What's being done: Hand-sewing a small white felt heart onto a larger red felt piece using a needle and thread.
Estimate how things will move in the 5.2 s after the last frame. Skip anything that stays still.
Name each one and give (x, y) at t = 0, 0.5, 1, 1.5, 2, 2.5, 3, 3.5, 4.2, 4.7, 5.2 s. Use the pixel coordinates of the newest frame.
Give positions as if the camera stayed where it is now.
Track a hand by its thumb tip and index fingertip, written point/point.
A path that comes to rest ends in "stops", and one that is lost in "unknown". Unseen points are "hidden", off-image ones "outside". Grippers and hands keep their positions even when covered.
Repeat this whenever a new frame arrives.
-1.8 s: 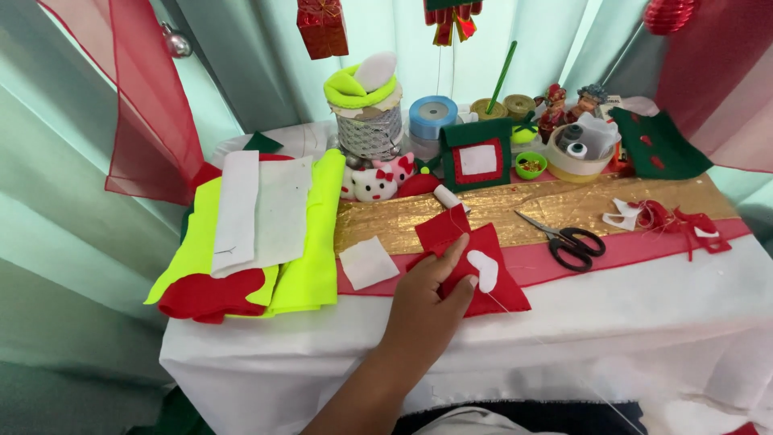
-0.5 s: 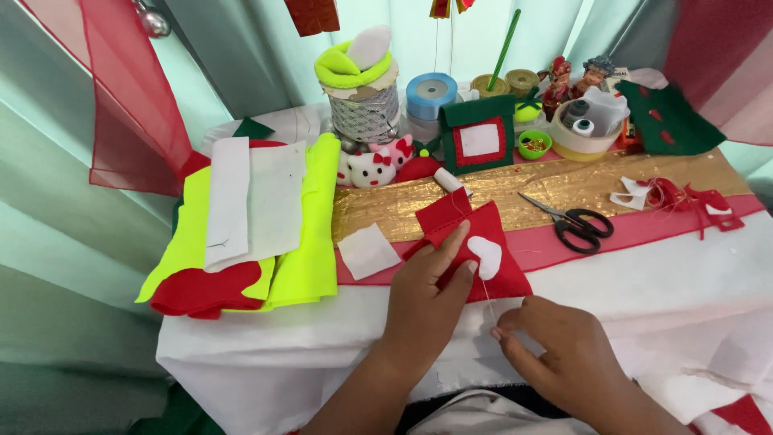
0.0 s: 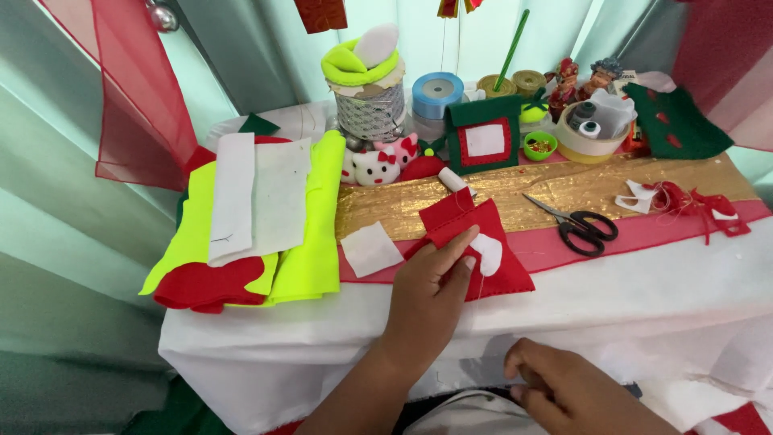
red felt piece with white heart: (489, 254) (484, 251) (481, 244) (482, 243) (482, 242) (481, 236) (484, 239) (493, 234) (495, 229) (552, 228) (511, 260)
sewing needle with white thread: (494, 315) (492, 303) (490, 292) (492, 283) (492, 281) (499, 282) (499, 279) hidden hidden (549, 273) (525, 282)
left hand: (467, 260)/(475, 226) (468, 260)/(479, 233) (477, 265)/(476, 233) (480, 267)/(479, 234) (480, 269)/(479, 236) (487, 274)/(492, 247) (489, 279)/(494, 254) (513, 274)/(512, 256) (510, 261)/(515, 256) (504, 300)/(510, 283) (511, 275)/(495, 225)
right hand: (517, 386)/(512, 379) (550, 304)/(530, 311) (515, 302)/(491, 302) (492, 294)/(496, 313) (493, 294)/(496, 312) (503, 293)/(498, 303) (501, 284)/(495, 300) (512, 290)/(504, 297) (502, 291)/(495, 293) (562, 278)/(560, 274) (534, 293)/(527, 288)

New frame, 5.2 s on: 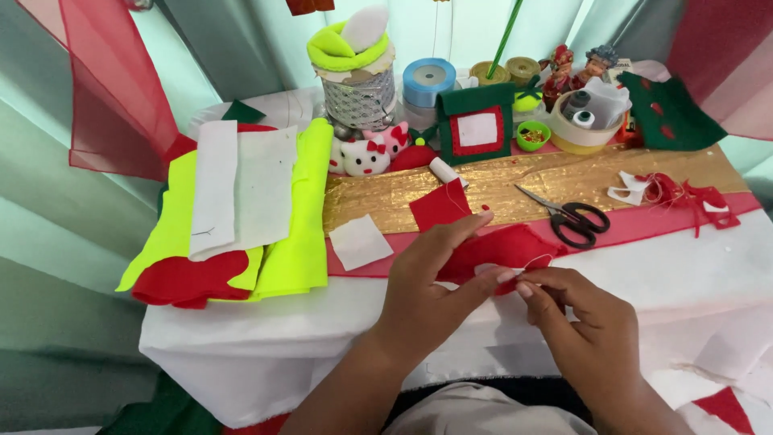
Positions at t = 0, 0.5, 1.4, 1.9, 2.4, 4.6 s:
red felt piece with white heart: (502, 255) (494, 257) (491, 261) (486, 261) (490, 262) (492, 257)
left hand: (503, 271)/(487, 219) (498, 263)/(474, 286) (500, 266)/(480, 289) (488, 263)/(485, 271) (501, 274)/(473, 293) (497, 260)/(472, 238)
right hand: (526, 288)/(518, 283) (520, 286)/(511, 282) (514, 286)/(508, 286) (518, 288)/(508, 284) (521, 286)/(529, 271) (607, 308)/(612, 280)

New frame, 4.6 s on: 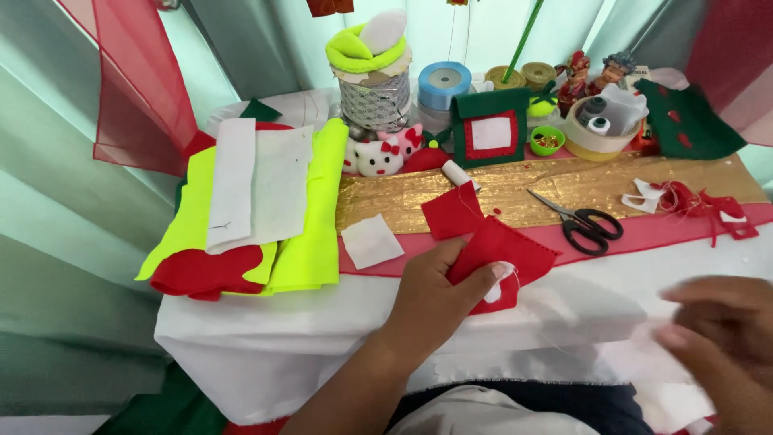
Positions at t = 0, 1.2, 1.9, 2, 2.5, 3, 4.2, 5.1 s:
left hand: (505, 264)/(481, 242) (505, 271)/(471, 291) (509, 275)/(468, 296) (510, 276)/(466, 296) (513, 275)/(477, 296) (513, 283)/(476, 302) (513, 285)/(479, 300) (504, 264)/(498, 259)

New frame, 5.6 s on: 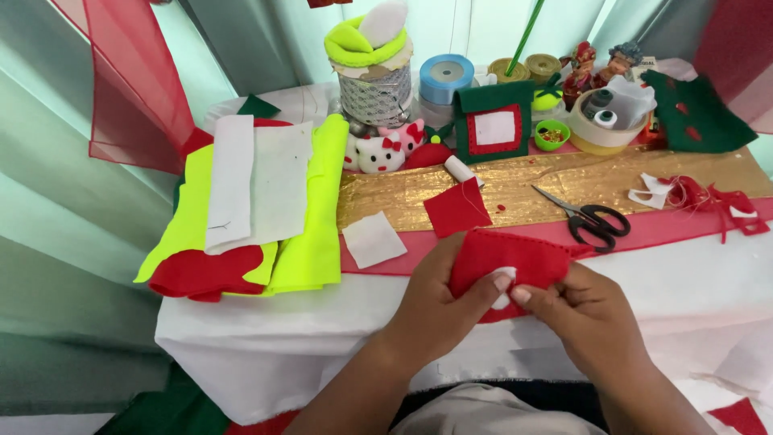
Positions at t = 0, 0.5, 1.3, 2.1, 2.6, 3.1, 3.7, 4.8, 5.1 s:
red felt piece with white heart: (507, 272) (498, 311) (494, 292) (491, 286) (494, 290) (497, 293) stops
sewing needle with white thread: hidden hidden hidden hidden (526, 250) (517, 270) stops
left hand: (510, 273)/(503, 249) (508, 323)/(499, 217) (495, 284)/(486, 213) (494, 261)/(475, 218) (493, 266)/(484, 222) (499, 271)/(488, 220) (498, 274)/(490, 221) (508, 271)/(491, 221) (507, 274)/(494, 223)
right hand: (520, 290)/(511, 278) (503, 321)/(497, 320) (505, 295)/(507, 291) (554, 261)/(541, 260) (553, 263)/(541, 248) (535, 270)/(533, 266) (541, 274)/(531, 269) (535, 273)/(521, 263) (536, 265)/(524, 258)

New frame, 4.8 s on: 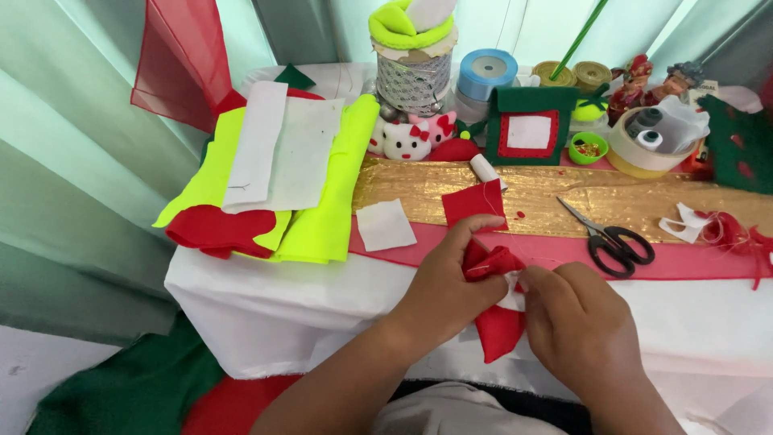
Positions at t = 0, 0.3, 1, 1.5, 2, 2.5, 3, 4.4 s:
sewing needle with white thread: (517, 278) (521, 275) (518, 285) (518, 288) (521, 291) (520, 268) (503, 308) hidden
left hand: (512, 278)/(504, 226) (510, 281)/(507, 228) (502, 290)/(512, 236) (502, 293)/(513, 238) (510, 293)/(512, 236) (507, 287)/(502, 230) (509, 288)/(507, 232) (496, 270)/(500, 233)
right hand: (541, 286)/(528, 273) (543, 277)/(532, 268) (525, 276)/(518, 288) (522, 280)/(518, 291) (523, 281)/(519, 290) (531, 274)/(524, 253) (512, 295)/(512, 294) (576, 389)/(562, 390)

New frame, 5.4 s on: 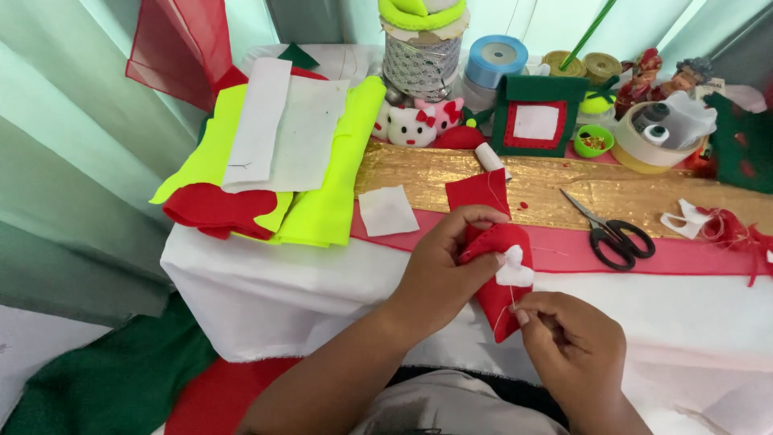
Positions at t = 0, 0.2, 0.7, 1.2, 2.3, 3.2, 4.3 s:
sewing needle with white thread: (513, 301) (510, 298) (520, 306) (551, 310) (524, 305) (499, 283) (507, 301)
left hand: (500, 257)/(504, 223) (509, 258)/(504, 225) (502, 256)/(496, 228) (500, 247)/(491, 221) (501, 249)/(493, 218) (496, 237)/(491, 226) (495, 233)/(487, 225)
right hand: (529, 313)/(515, 315) (529, 307)/(515, 303) (544, 323)/(524, 320) (564, 317)/(557, 315) (527, 310)/(528, 304) (499, 295)/(504, 290) (517, 320)/(512, 327)

